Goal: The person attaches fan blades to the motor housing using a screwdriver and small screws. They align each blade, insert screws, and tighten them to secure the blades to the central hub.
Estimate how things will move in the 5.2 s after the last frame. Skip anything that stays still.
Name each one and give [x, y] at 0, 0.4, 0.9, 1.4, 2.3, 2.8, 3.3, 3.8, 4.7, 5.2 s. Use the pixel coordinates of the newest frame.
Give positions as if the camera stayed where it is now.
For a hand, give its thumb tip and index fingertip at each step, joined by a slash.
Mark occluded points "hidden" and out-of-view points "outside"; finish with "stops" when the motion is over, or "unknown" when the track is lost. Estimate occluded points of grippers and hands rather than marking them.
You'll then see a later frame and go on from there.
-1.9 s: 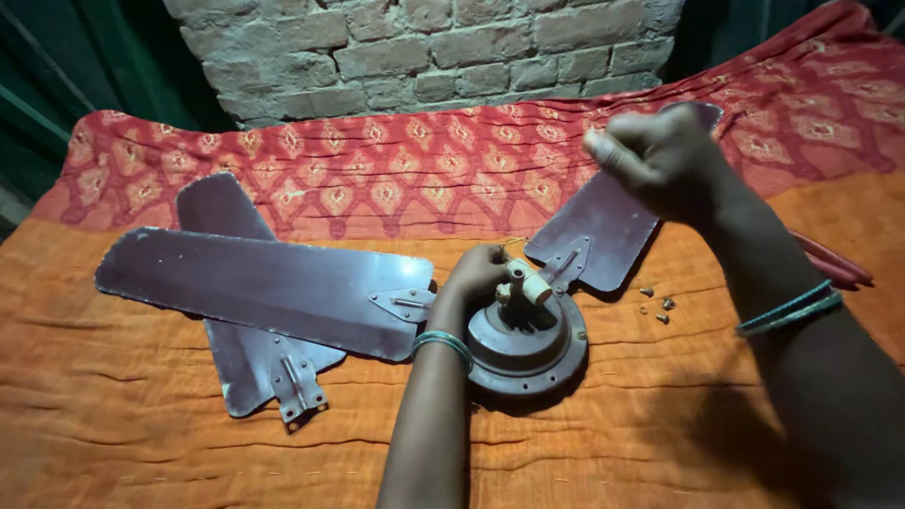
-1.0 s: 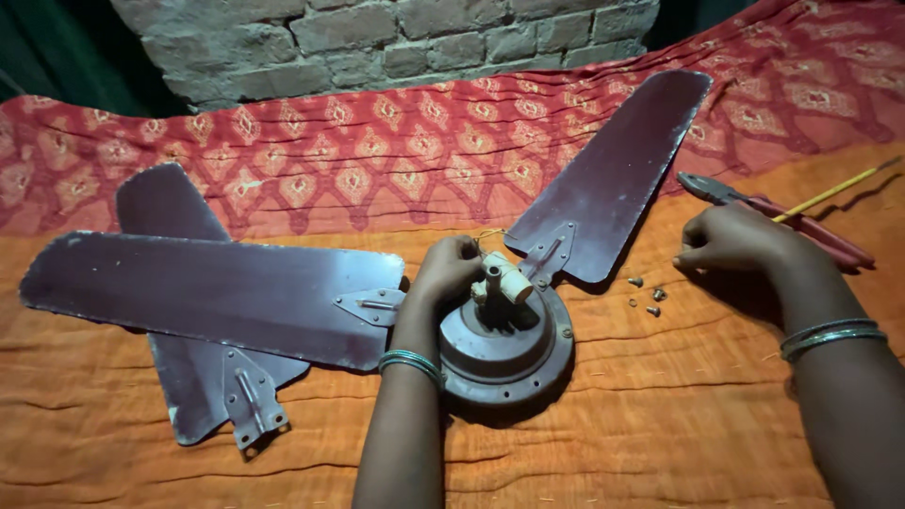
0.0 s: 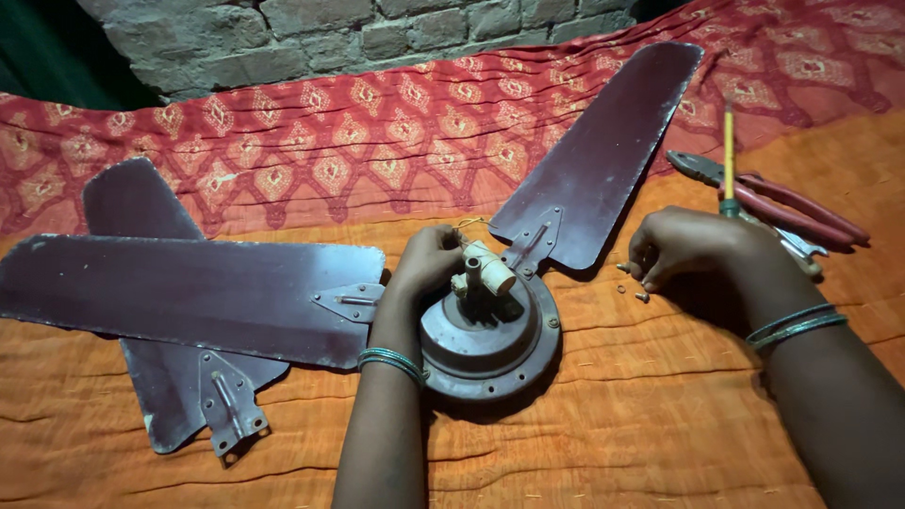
small metal screw: [643, 279] [647, 272] [546, 237] [473, 229] stops
left hand: [470, 253]/[468, 251] [470, 252]/[468, 251] [475, 229]/[470, 239] [467, 232]/[475, 223] [465, 232]/[470, 227] [463, 232]/[460, 227] [455, 232]/[458, 229] [460, 229]/[461, 227] stops
right hand: [640, 289]/[635, 272] [655, 278]/[657, 275] [553, 242]/[553, 233] [478, 232]/[475, 226] [477, 226]/[473, 218] [476, 230]/[469, 222] stops

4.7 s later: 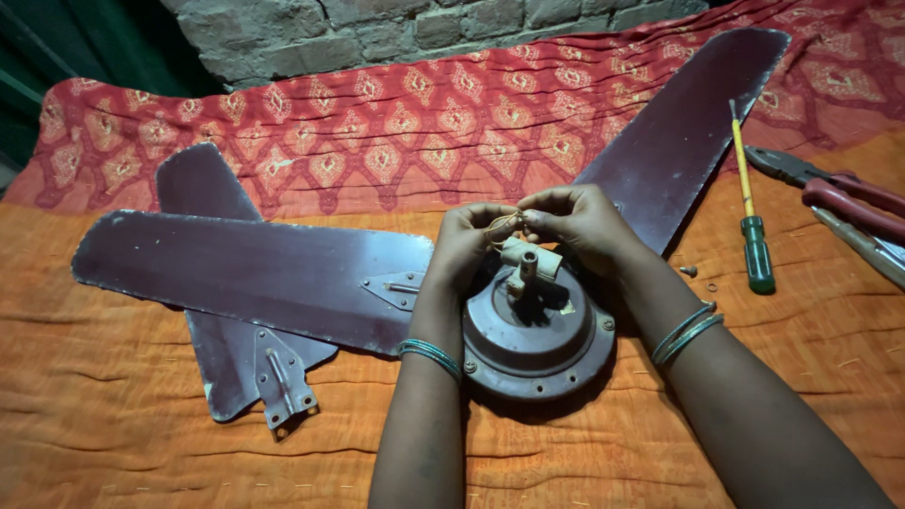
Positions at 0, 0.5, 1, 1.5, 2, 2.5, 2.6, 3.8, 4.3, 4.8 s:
small metal screw: [520, 216] [520, 217] [520, 214] [547, 206] [550, 242] [553, 248] stops
right hand: [529, 216]/[520, 209] [528, 219]/[519, 212] [530, 213]/[522, 211] [560, 208]/[549, 204] [556, 244]/[554, 235] [562, 251]/[559, 241] [563, 253]/[559, 245] [562, 260]/[554, 244] [563, 256]/[557, 244] [561, 258]/[564, 243]

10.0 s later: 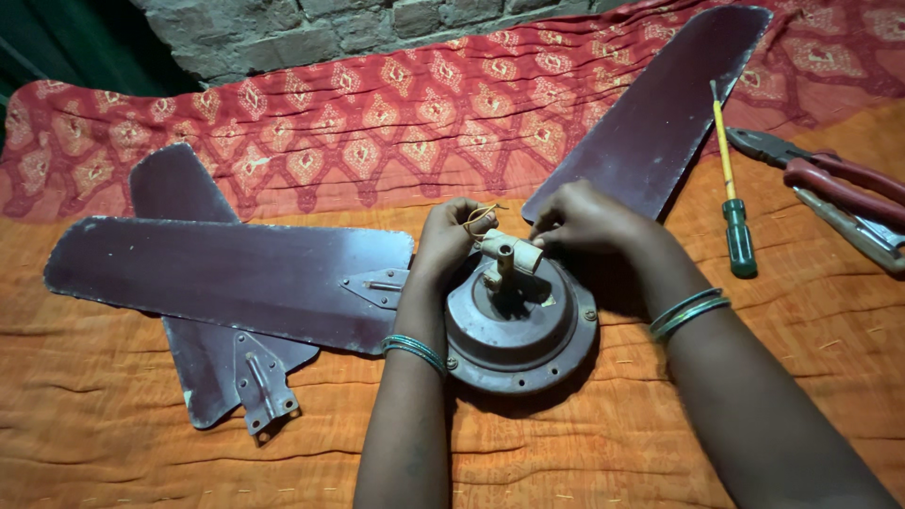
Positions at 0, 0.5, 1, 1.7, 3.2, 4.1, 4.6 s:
left hand: [492, 215]/[490, 217] [493, 215]/[490, 217] [492, 214]/[489, 216] [493, 216]/[490, 217] [504, 249]/[504, 237] [501, 248]/[508, 233] [518, 194]/[515, 208]
right hand: [540, 247]/[537, 232] [536, 241]/[547, 232] [525, 242]/[545, 231] [543, 248]/[537, 234] [543, 244]/[538, 231] [584, 188]/[578, 184] [693, 153]/[691, 178]

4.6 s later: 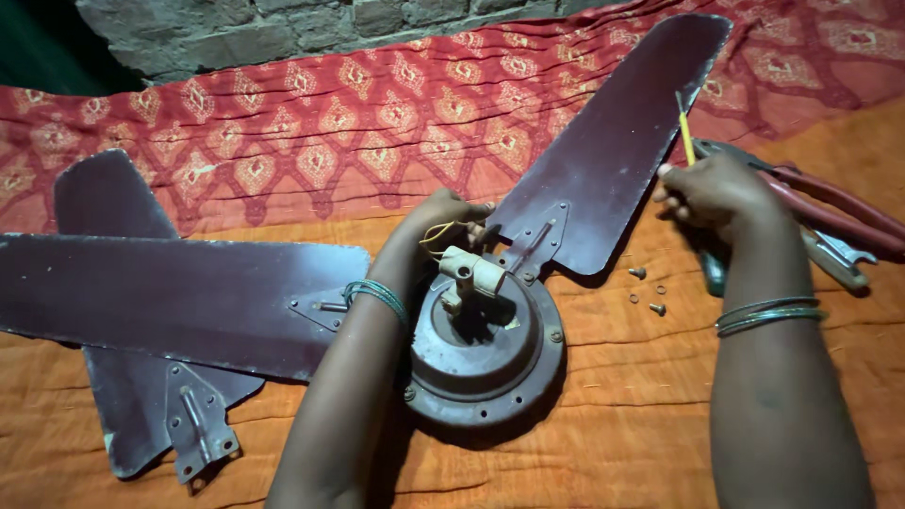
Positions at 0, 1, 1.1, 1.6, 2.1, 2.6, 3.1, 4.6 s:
maroon metal fan blade: [619, 144] [630, 133] [631, 133] [644, 148] [640, 150] [648, 160] [648, 162] [644, 152]
round fan motor housing: [484, 346] [487, 352] [488, 353] [486, 366] [488, 366] [488, 370] [484, 370] [484, 364]
left hand: [489, 211]/[486, 225] [498, 235]/[504, 232] [498, 238]/[504, 230] [501, 248]/[512, 228] [496, 250]/[507, 237] [495, 266]/[482, 275] stops
right hand: [662, 170]/[661, 196] [641, 207]/[658, 216] [641, 206]/[657, 214] [696, 167]/[711, 172] [688, 141]/[715, 161] [692, 149]/[707, 158] [693, 160]/[714, 162] [515, 238]/[503, 247]

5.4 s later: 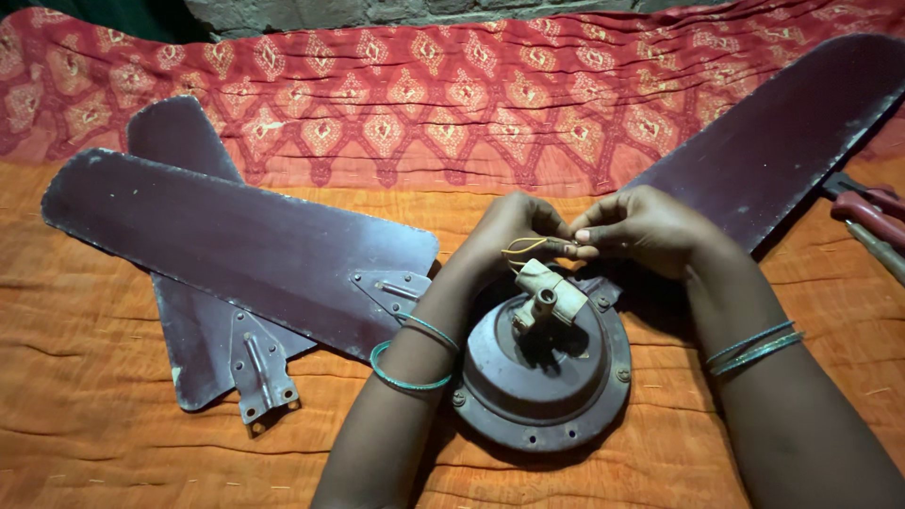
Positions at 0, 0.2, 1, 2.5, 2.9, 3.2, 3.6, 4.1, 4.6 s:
small metal screw: [577, 242] [575, 237] [567, 218] [563, 222] [573, 265] [568, 266] [567, 272] [566, 278] [569, 280]
left hand: [573, 257]/[562, 247] [571, 248]/[565, 235] [565, 225]/[561, 222] [562, 222]/[556, 216] [563, 256]/[568, 242] [553, 265]/[560, 251] [549, 270]/[556, 257] [550, 269]/[553, 261] [550, 272]/[548, 267]
right hand: [584, 237]/[573, 235] [586, 230]/[575, 228] [581, 215]/[574, 213] [583, 222]/[565, 215] [585, 271]/[574, 260] [579, 274]/[570, 259] [575, 273]/[572, 264] [574, 294]/[567, 273] [577, 299]/[577, 279]

